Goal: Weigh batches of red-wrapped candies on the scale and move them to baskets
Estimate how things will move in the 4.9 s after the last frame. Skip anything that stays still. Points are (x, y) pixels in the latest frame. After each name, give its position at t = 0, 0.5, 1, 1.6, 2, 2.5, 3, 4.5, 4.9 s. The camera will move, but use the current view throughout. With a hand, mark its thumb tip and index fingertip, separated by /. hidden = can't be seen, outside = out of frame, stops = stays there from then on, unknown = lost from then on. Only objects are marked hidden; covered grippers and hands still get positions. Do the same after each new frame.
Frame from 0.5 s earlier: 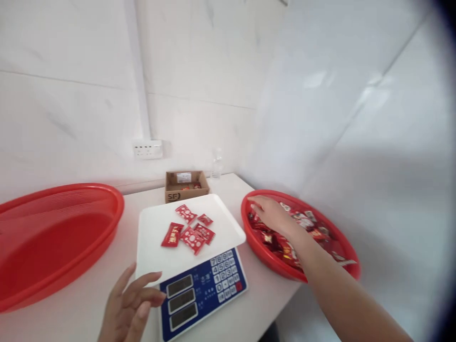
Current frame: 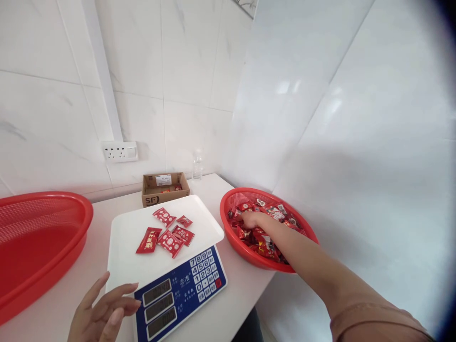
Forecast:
red candy with white dots: (170, 243) (170, 243) (170, 243) (170, 243) (170, 243) (170, 243) (170, 243) hidden (40, 233)
red and black candy: hidden hidden (181, 220) (172, 229) (172, 229) (172, 229) (172, 229) (162, 231) (152, 235)

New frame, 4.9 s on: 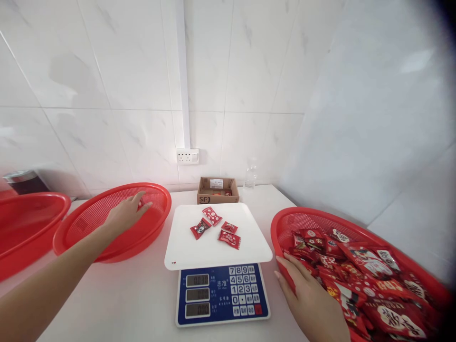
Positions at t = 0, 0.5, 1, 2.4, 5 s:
red candy with white dots: (141, 203) (125, 213) (125, 213) hidden hidden
red candy with white print: (229, 238) (229, 238) (240, 249) hidden hidden
left hand: (152, 200)/(149, 195) (230, 226)/(222, 209) (253, 247)/(241, 234) (165, 203)/(166, 201) unknown
right hand: (281, 271)/(277, 260) (282, 272)/(277, 261) (281, 272)/(277, 260) (282, 273)/(276, 260) (290, 269)/(288, 236)

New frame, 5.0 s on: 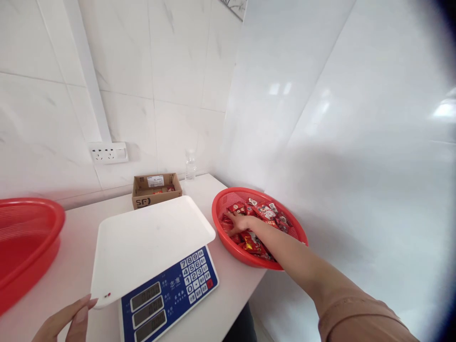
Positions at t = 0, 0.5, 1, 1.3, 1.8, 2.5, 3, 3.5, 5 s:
small red candy with white label: hidden hidden hidden hidden (156, 256) (159, 231) (135, 225) stops
red candy with gold patch: hidden hidden hidden hidden (119, 250) (97, 279) (107, 284) (184, 226) (174, 220)
red candy with gold lettering: hidden hidden hidden hidden hidden hidden hidden (86, 282) (148, 242)
large square red candy packet: hidden hidden hidden hidden (108, 280) (68, 318) (69, 315) (64, 314) (54, 312)
right hand: (229, 240)/(225, 215) (229, 225)/(224, 214) (223, 196)/(222, 190) (142, 264)/(133, 236) (138, 239)/(139, 226) (167, 233)/(157, 233) (112, 281)/(122, 274) (188, 225)/(186, 217) (152, 248)/(146, 238)

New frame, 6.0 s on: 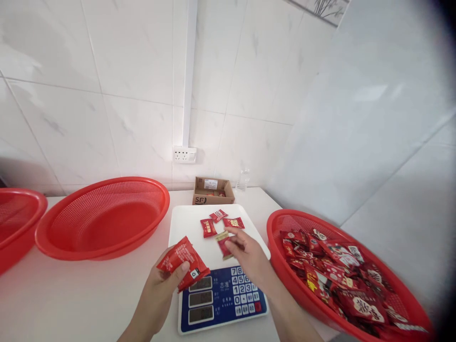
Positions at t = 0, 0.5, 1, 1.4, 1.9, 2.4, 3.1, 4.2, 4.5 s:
red candy with gold lettering: (208, 227) (208, 227) (208, 227) (208, 227) (208, 227) (208, 227) (204, 218) (210, 220) (210, 220)
maroon and gold candy: (225, 244) (239, 235) (239, 235) (239, 235) (236, 233) (233, 232) hidden (238, 231) (238, 231)
large square red candy packet: (185, 263) (196, 260) (231, 240) (222, 245) (221, 239) stops
left hand: (188, 258)/(187, 244) (194, 266)/(185, 238) (190, 261)/(183, 239) (185, 257)/(182, 243) (184, 257)/(183, 247) (182, 258)/(182, 248) (183, 257)/(182, 247) (174, 243)/(170, 236) (138, 237)/(133, 226)
right hand: (226, 240)/(222, 228) (222, 247)/(217, 233) (235, 241)/(235, 236) (227, 259)/(221, 250) (234, 245)/(229, 231) (227, 235)/(226, 220) (204, 226)/(202, 217) (282, 267)/(278, 252) (281, 271)/(275, 254)

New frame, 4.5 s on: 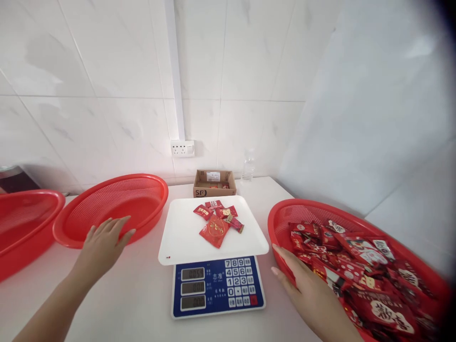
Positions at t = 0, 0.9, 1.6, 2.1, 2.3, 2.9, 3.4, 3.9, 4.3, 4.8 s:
red candy with gold lettering: (203, 212) (203, 212) (209, 212) (205, 202) hidden hidden hidden hidden hidden hidden
maroon and gold candy: (235, 223) (235, 223) (235, 223) (235, 223) (235, 223) (235, 223) (231, 227) (226, 227) (222, 228) (219, 228)
large square red candy packet: (215, 231) (215, 231) (215, 231) (215, 231) (215, 231) (215, 231) (209, 232) (203, 233) (199, 234) (199, 232)
left hand: (132, 230)/(131, 220) (204, 226)/(202, 207) (210, 218)/(221, 214) (201, 208)/(209, 199) (220, 214)/(224, 197) (224, 222)/(216, 209) (235, 238)/(231, 228) (242, 230)/(235, 216) (225, 225)/(219, 201) (216, 226)/(211, 201)

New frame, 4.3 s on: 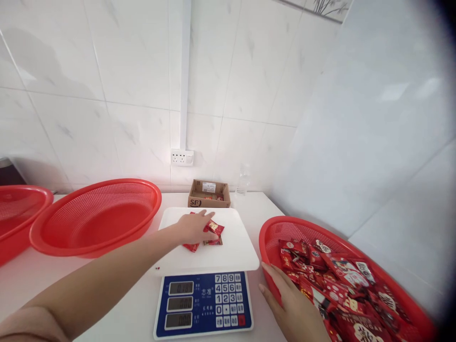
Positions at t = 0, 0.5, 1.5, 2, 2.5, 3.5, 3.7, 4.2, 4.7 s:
large square red candy packet: (192, 244) (194, 242) (193, 246) (188, 245) (187, 246) (181, 230) (187, 224) (187, 225) (187, 235)
left hand: (218, 237)/(214, 212) (210, 238)/(207, 212) (217, 245)/(212, 220) (210, 246)/(211, 220) (211, 241)/(214, 219) (212, 247)/(213, 247) (220, 247)/(221, 227) (220, 242)/(219, 230) (200, 220)/(202, 214)
right hand: (265, 283)/(262, 266) (266, 281)/(264, 264) (270, 278)/(272, 257) (271, 280)/(274, 260) stops

